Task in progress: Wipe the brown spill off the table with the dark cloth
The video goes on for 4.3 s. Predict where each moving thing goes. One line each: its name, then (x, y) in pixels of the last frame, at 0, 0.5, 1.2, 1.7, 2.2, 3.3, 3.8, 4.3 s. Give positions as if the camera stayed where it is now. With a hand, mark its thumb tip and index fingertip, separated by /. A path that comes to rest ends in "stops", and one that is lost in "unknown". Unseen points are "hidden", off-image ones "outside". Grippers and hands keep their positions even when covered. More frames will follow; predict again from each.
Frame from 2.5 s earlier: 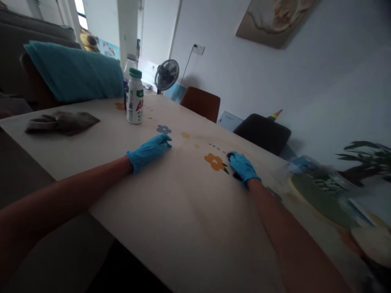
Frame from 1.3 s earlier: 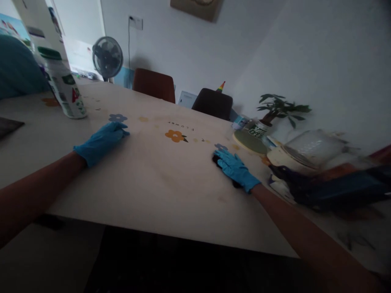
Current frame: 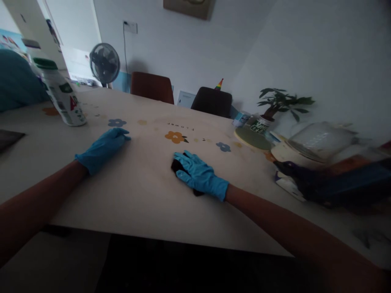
dark wiping cloth: (186, 175) (156, 150) (205, 141) (204, 147) (203, 155) (188, 130) (218, 139) (218, 145)
right hand: (173, 173)/(171, 156) (147, 143)/(148, 136) (202, 135)/(201, 131) unknown

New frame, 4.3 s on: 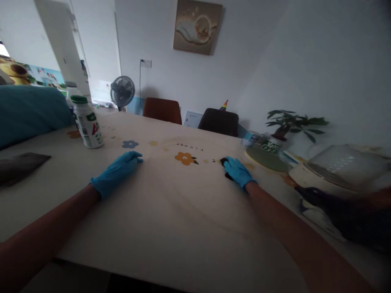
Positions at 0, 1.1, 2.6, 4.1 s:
dark wiping cloth: (228, 167) (172, 152) (235, 179) (166, 170)
right hand: (225, 163)/(223, 159) (167, 148)/(166, 143) (230, 175)/(223, 165) (158, 165)/(158, 156)

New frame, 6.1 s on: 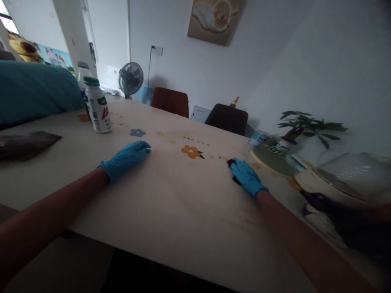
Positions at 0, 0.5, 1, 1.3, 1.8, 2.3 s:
dark wiping cloth: hidden (206, 170) (179, 162) (176, 160) (183, 185) (204, 198)

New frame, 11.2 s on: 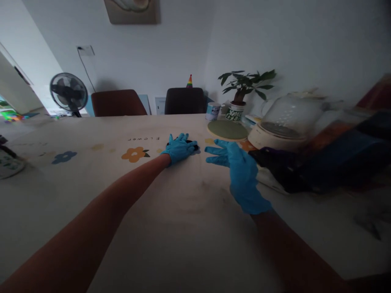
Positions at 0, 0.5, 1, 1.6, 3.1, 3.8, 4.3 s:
dark wiping cloth: (185, 146) (189, 135) (206, 161) (181, 204) (170, 156) (157, 179) (157, 137)
left hand: (194, 147)/(195, 142) (199, 134)/(199, 131) (216, 169)/(221, 163) (191, 228)/(206, 211) (181, 158)/(184, 152) (167, 192)/(177, 178) (167, 137)/(167, 133)
right hand: (225, 138)/(213, 141) (252, 131)/(234, 135) (249, 133)/(234, 133) (242, 134)/(225, 135) (233, 135)/(221, 142) (223, 138)/(210, 144) (219, 138)/(210, 147)

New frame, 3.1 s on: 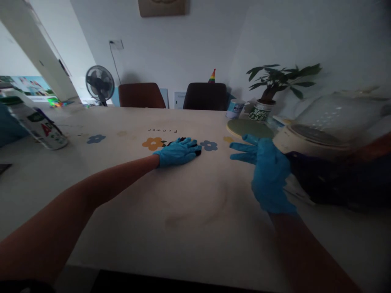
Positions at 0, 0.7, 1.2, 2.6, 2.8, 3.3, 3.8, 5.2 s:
dark wiping cloth: (186, 149) (172, 169) (175, 131) (139, 182) (141, 171) (139, 134) (135, 131) (215, 186)
left hand: (197, 152)/(200, 147) (181, 182)/(191, 171) (184, 131)/(184, 127) (145, 197)/(159, 183) (149, 183)/(161, 172) (148, 135)/(148, 130) (145, 130)/(144, 128) (232, 219)/(239, 192)
right hand: (258, 133)/(242, 139) (247, 135)/(231, 141) (243, 134)/(230, 144) (240, 134)/(224, 141) (236, 136)/(223, 142) (236, 138)/(222, 145) (234, 138)/(222, 147) (246, 133)/(225, 140)

